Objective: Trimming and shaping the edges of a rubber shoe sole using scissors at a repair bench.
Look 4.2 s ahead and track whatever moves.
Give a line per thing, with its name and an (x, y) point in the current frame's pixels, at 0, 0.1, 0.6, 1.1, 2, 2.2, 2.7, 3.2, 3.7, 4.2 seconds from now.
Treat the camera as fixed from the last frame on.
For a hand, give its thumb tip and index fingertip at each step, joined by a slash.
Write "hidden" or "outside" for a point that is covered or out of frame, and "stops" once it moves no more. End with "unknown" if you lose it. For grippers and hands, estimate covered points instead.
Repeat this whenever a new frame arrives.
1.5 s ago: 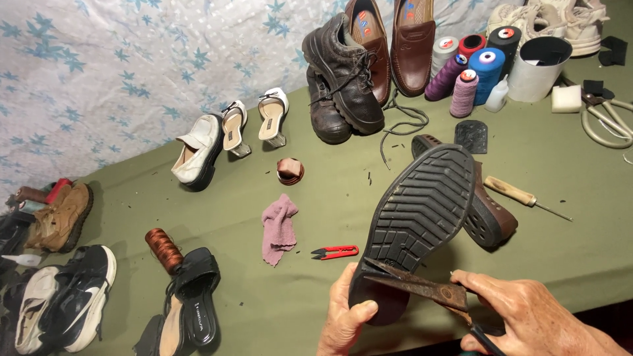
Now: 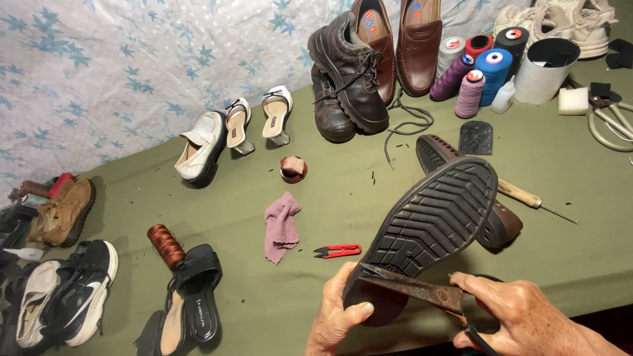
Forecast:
brown shoe with black rubber sole: (427, 232) (426, 233) (431, 242) (430, 238) (435, 239) (435, 242) (427, 196) (429, 181) stops
large rusty scissors: (442, 297) (441, 297) (442, 296) (440, 292) (443, 293) (442, 289) (430, 240) (430, 222) stops
left hand: (370, 306)/(375, 272) (370, 305)/(374, 271) (367, 310)/(371, 281) (367, 306)/(370, 279) (374, 306)/(379, 276) (371, 302)/(375, 271) (363, 254)/(367, 229) (373, 231)/(376, 212) stops
right hand: (454, 342)/(456, 279) (453, 341)/(456, 278) (454, 337)/(456, 280) (453, 334)/(453, 284) (456, 342)/(458, 276) (454, 337)/(454, 274) (439, 283)/(444, 242) (437, 262)/(443, 221) (421, 264)/(443, 213) (427, 265)/(443, 216)

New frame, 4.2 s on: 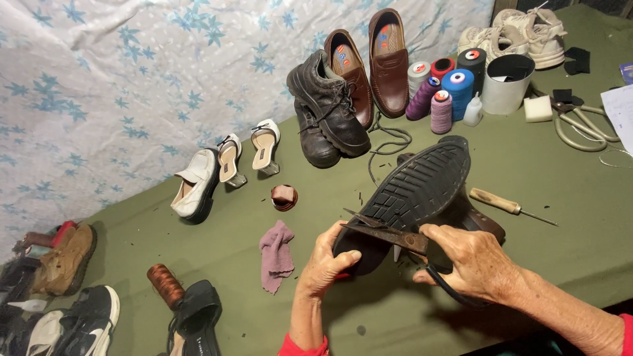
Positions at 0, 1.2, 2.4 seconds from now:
brown shoe with black rubber sole: (405, 201) (406, 208) (412, 230)
large rusty scissors: (411, 241) (414, 243) (447, 250)
left hand: (359, 253)/(361, 234) (356, 256)/(357, 241) (361, 276)/(363, 257)
right hand: (415, 279)/(424, 230) (418, 279)/(428, 234) (459, 286)/(455, 233)

